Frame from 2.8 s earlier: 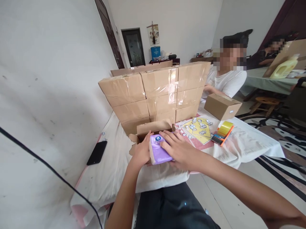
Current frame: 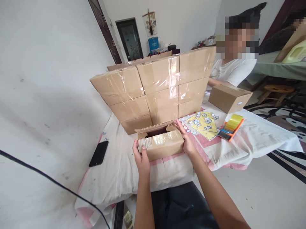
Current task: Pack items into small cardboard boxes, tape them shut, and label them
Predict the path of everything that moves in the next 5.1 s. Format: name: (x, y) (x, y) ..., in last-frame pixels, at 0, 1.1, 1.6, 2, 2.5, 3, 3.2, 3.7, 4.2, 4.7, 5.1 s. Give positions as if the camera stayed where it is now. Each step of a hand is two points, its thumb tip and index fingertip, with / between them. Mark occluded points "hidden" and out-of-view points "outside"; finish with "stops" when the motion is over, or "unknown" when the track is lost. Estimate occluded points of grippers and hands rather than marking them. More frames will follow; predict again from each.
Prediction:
orange and blue tape dispenser with yellow tape: (231, 127) (231, 127) (231, 127) (231, 127) (231, 127) (231, 127) (230, 127) (218, 163) (191, 212) (177, 173) (172, 173)
right hand: (180, 134)/(176, 120) (182, 132)/(175, 128) (181, 132)/(175, 128) (181, 132)/(174, 128) (182, 131)/(174, 128) (241, 120)/(252, 119) (224, 123)/(229, 122) (219, 166)/(219, 154) outside/(177, 207) (186, 170)/(167, 169) (186, 173)/(169, 181)

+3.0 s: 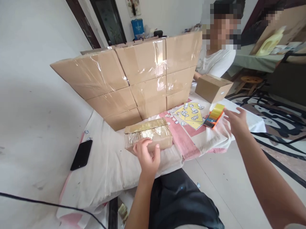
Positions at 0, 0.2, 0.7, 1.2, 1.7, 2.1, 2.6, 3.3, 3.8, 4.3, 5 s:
orange and blue tape dispenser with yellow tape: (215, 116) (215, 116) (206, 153) (181, 205) (167, 167) (162, 167) (183, 140) (233, 165) (219, 118) (215, 115) (215, 115)
strip of clear tape: hidden hidden hidden hidden hidden hidden hidden hidden (137, 178) (142, 187) (130, 189)
left hand: (156, 144)/(152, 141) (158, 155)/(156, 153) (180, 188)/(178, 179) (178, 214)/(155, 159) (151, 184)/(128, 162) (163, 193)/(132, 174) (171, 202)/(145, 175) (112, 193)/(89, 180) (138, 174)/(117, 161) (141, 184)/(130, 168) (136, 184)/(119, 172)
right hand: (225, 109)/(233, 108) (210, 112)/(214, 111) (207, 156)/(207, 143) outside/(167, 202) (176, 163)/(157, 164) (176, 166)/(160, 175) (209, 126)/(193, 129) (261, 152)/(242, 163) (234, 105)/(229, 114) (146, 187)/(144, 183) (138, 184)/(131, 187)

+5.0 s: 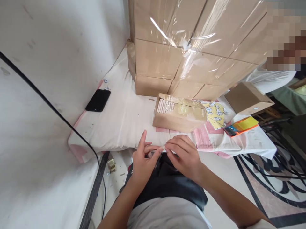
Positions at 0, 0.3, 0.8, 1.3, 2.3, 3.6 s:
strip of clear tape: (164, 149) (171, 128) (167, 93) (165, 103) (171, 103) (171, 103)
left hand: (159, 148)/(144, 131) (160, 140)/(142, 121) (157, 130)/(151, 119) (164, 123)/(168, 114) (161, 129)/(162, 125) (159, 129)/(158, 125)
right hand: (168, 149)/(163, 148) (178, 130)/(172, 131) (165, 94)/(170, 96) (162, 94)/(167, 90) (213, 116)/(215, 110) (215, 112)/(215, 113)

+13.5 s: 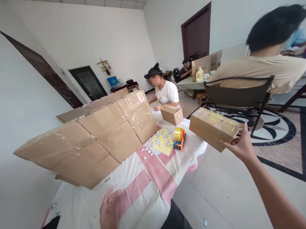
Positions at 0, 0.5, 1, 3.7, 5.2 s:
small cardboard box with torn, taped flap: hidden (184, 120) (168, 113) stops
small cardboard box with rounded side flaps: hidden hidden hidden (89, 182) (94, 194)

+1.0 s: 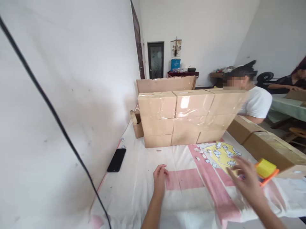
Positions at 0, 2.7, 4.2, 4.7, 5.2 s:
small cardboard box with rounded side flaps: hidden (163, 150) (173, 166) (176, 166) (173, 166)
pink and white soft packet: hidden hidden (214, 164) (164, 162) (169, 166)
left hand: (162, 166)/(166, 167) (137, 117)/(135, 119) (174, 182)/(179, 180) (173, 187)/(178, 185) (172, 186)/(177, 182)
right hand: (213, 168)/(213, 159) (185, 152)/(183, 151) (208, 177)/(215, 141) (167, 173)/(160, 152) (180, 156)/(176, 152)

